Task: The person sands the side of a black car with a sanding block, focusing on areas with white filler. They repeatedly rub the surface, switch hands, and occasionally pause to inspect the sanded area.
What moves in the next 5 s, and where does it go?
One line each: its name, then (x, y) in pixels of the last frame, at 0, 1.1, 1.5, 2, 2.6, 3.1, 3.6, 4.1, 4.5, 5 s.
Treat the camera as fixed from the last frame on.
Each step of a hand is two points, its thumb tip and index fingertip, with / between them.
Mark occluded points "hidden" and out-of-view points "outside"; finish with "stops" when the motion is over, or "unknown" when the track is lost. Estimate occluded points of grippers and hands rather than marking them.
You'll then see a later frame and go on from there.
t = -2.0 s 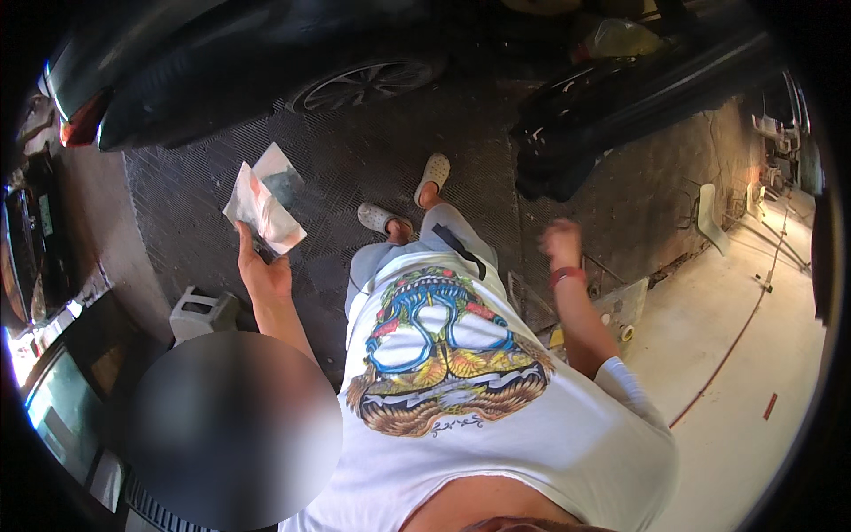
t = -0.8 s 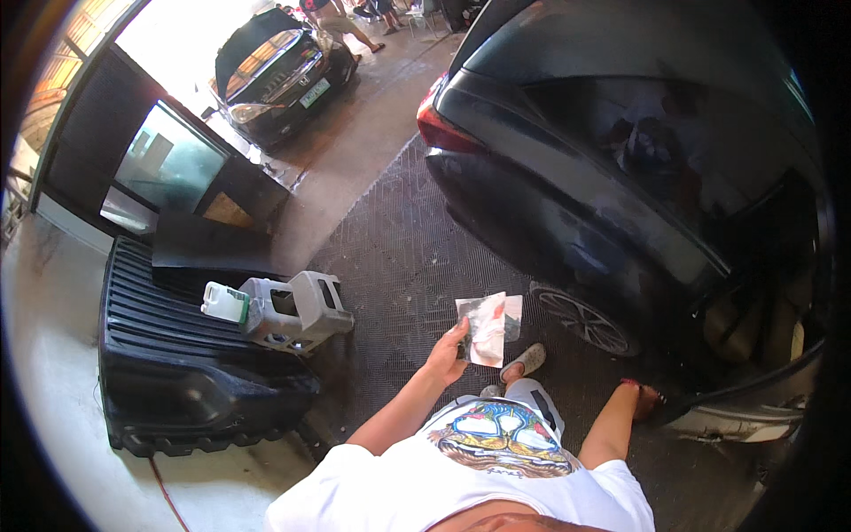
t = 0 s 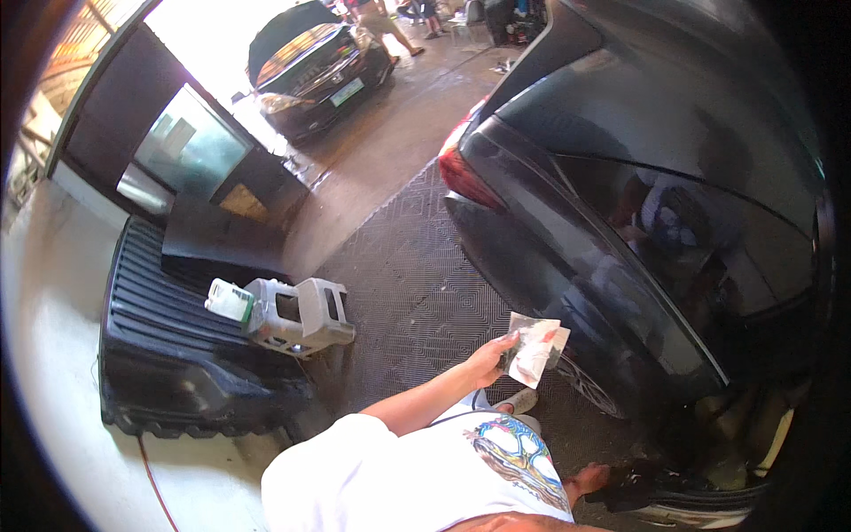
metal spreader loaded with pink filler: (531, 350) (497, 338) (515, 345) (512, 403) (492, 454) outside outside outside outside outside
gray stained metal spreader: (557, 346) (528, 336) (541, 355) (545, 421) (474, 505) outside outside outside outside outside
black car door with filler patches: (698, 503) (747, 471) (714, 439) stops
left hand: (519, 332)/(532, 338) (481, 323)/(497, 329) (500, 326)/(515, 332) (510, 373)/(526, 387) (484, 439)/(502, 429) outside outside outside outside outside
right hand: (592, 464)/(606, 485) (641, 436)/(668, 458) (505, 476)/(526, 453) (534, 425)/(557, 412) (451, 514)/(453, 493) outside outside outside outside outside

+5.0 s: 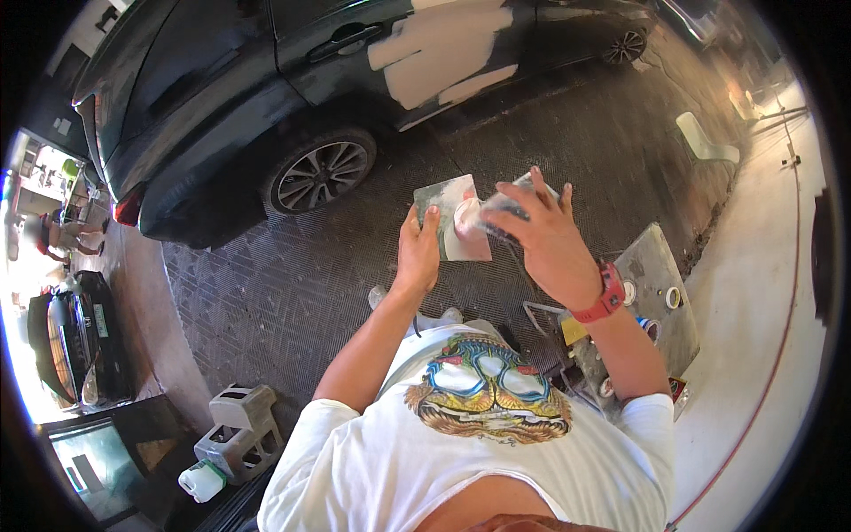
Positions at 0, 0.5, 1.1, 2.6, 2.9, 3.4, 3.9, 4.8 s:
metal spreader loaded with pink filler: (453, 218) (460, 216) (467, 225) (464, 223) (428, 202) (442, 228) (354, 218) (233, 243)
gray stained metal spreader: (516, 205) (501, 216) (516, 229) (506, 223) (486, 266) (509, 198) (388, 246) (234, 199)
left hand: (435, 205)/(442, 196) (442, 202)/(446, 195) (445, 209)/(462, 205) (431, 212)/(443, 204) (401, 196)/(405, 186) (411, 212)/(434, 211) (327, 221)/(333, 210) (209, 247)/(218, 233)
right hand: (523, 235)/(491, 217) (503, 247)/(478, 225) (531, 243)/(519, 206) (511, 245)/(503, 202) (493, 261)/(483, 235) (517, 225)/(508, 186) (422, 263)/(364, 257) (256, 210)/(225, 210)

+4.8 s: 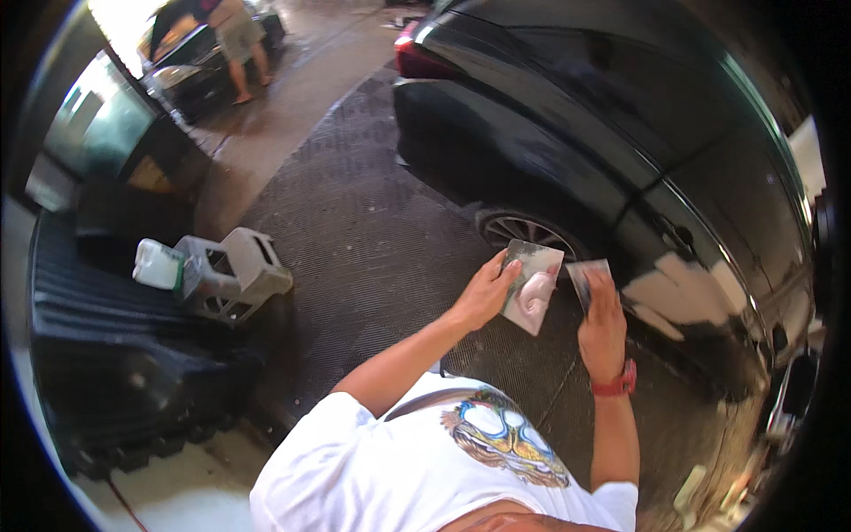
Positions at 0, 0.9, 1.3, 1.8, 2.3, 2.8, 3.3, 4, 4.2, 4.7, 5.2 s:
metal spreader loaded with pink filler: (531, 285) (536, 263) (528, 241) (537, 279) (515, 254) (508, 260) (503, 245) (608, 297) (624, 372) (669, 379) (691, 384)
gray stained metal spreader: (590, 285) (571, 266) (582, 300) (590, 255) (541, 288) (571, 260) (533, 290) (608, 370) (665, 393) (680, 404) (703, 399)
left hand: (516, 259)/(520, 249) (514, 239)/(523, 235) (509, 227)/(516, 225) (528, 246)/(512, 242) (494, 236)/(502, 226) (486, 239)/(483, 229) (490, 233)/(499, 227) (603, 279)/(598, 272) (637, 341)/(636, 345) (677, 372)/(668, 360) (697, 368)/(695, 368)
right hand: (588, 314)/(576, 278) (569, 292)/(575, 249) (582, 299)/(582, 278) (584, 286)/(577, 257) (548, 314)/(534, 275) (565, 289)/(544, 262) (538, 325)/(522, 295) (619, 369)/(621, 349) (667, 393)/(669, 376) (666, 419)/(675, 400) (684, 418)/(701, 397)

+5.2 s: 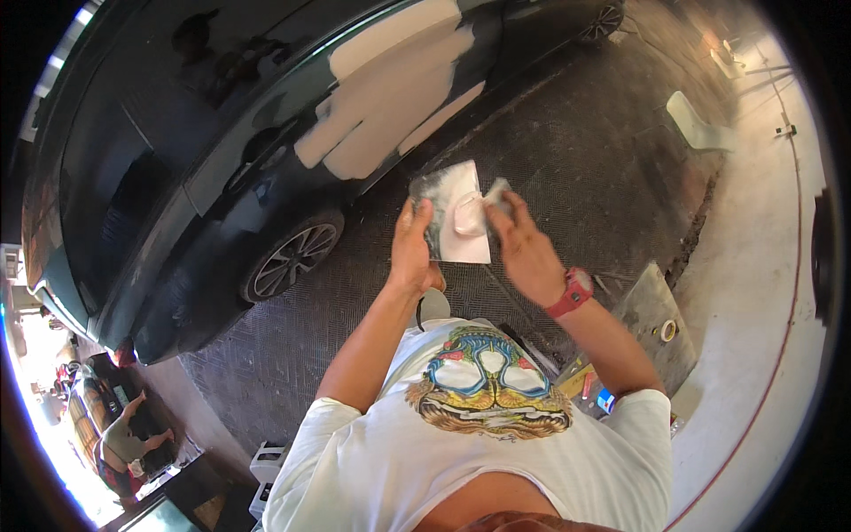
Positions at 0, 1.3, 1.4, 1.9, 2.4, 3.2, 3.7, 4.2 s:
metal spreader loaded with pink filler: (453, 213) (552, 139) (549, 127) (578, 148) (561, 128) (539, 127) (564, 142) (529, 121)
gray stained metal spreader: (497, 198) (588, 112) (593, 123) (613, 111) (596, 113) (598, 105) (601, 96) (610, 142)
left hand: (425, 201)/(437, 188) (533, 121)/(530, 115) (524, 118)/(519, 111) (556, 120)/(552, 115) (555, 113)/(541, 104) (525, 120)/(507, 114) (544, 122)/(534, 116) (515, 117)/(506, 107)
right hand: (507, 247)/(482, 214) (601, 137)/(584, 104) (600, 142)/(583, 105) (619, 112)/(599, 97) (605, 140)/(586, 123) (610, 121)/(588, 110) (611, 115)/(590, 98) (622, 162)/(610, 147)

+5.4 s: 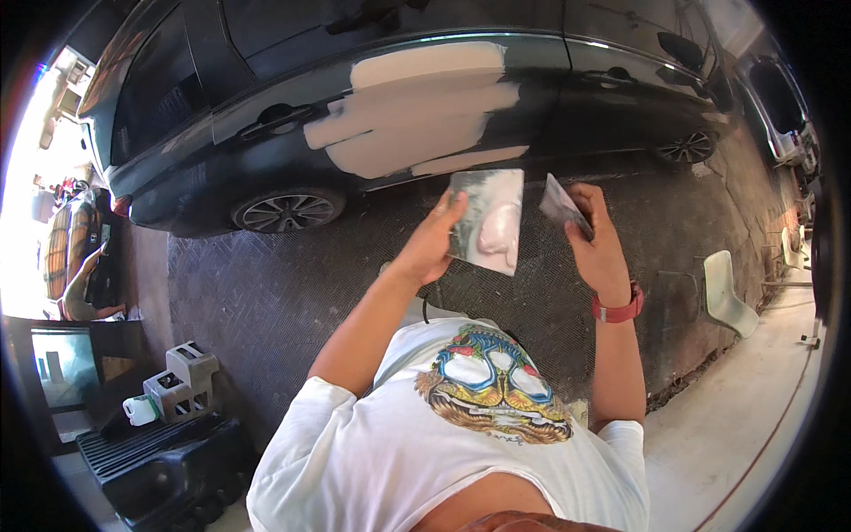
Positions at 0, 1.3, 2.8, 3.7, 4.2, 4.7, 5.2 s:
metal spreader loaded with pink filler: (485, 219) (353, 148) (293, 166) (304, 175) stops
gray stained metal spreader: (565, 207) (378, 124) (415, 100) (394, 93) (382, 97) (383, 73) (417, 79)
left hand: (462, 191)/(479, 187) (328, 133)/(340, 131) (273, 161)/(284, 161) (285, 169)/(297, 168) stops
right hand: (567, 232)/(559, 195) (388, 156)/(354, 144) (419, 118)/(418, 88) (395, 111)/(375, 86) (383, 117)/(362, 90) (380, 90)/(366, 68) (416, 99)/(399, 70)

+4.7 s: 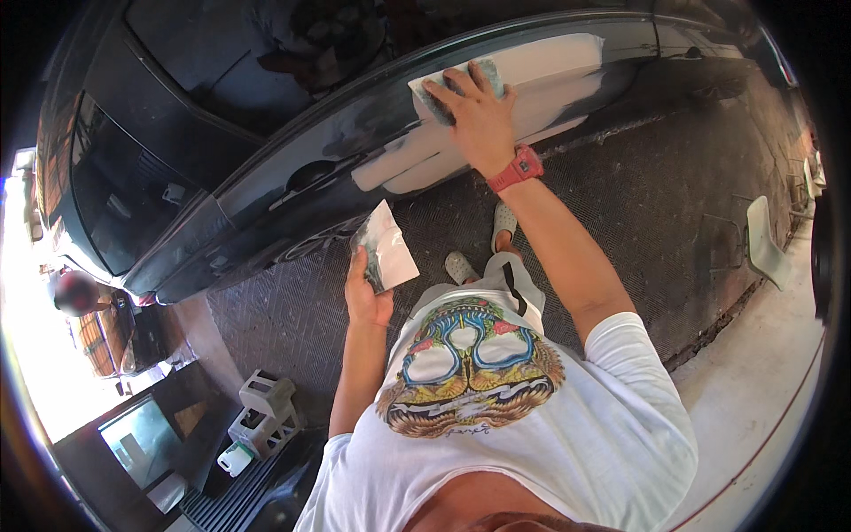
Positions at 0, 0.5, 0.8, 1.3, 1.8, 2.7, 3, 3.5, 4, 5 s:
gray stained metal spreader: (457, 90) (506, 94) (494, 82) (499, 82) (511, 115) (446, 111) (466, 115) (461, 94) (464, 133) (504, 104)
right hand: (457, 116)/(430, 86) (505, 120)/(479, 85) (499, 106)/(469, 75) (503, 106)/(477, 70) (517, 140)/(492, 106) (449, 142)/(420, 112) (465, 143)/(436, 109) (463, 124)/(433, 88) (469, 159)/(439, 130) (500, 126)/(478, 93)

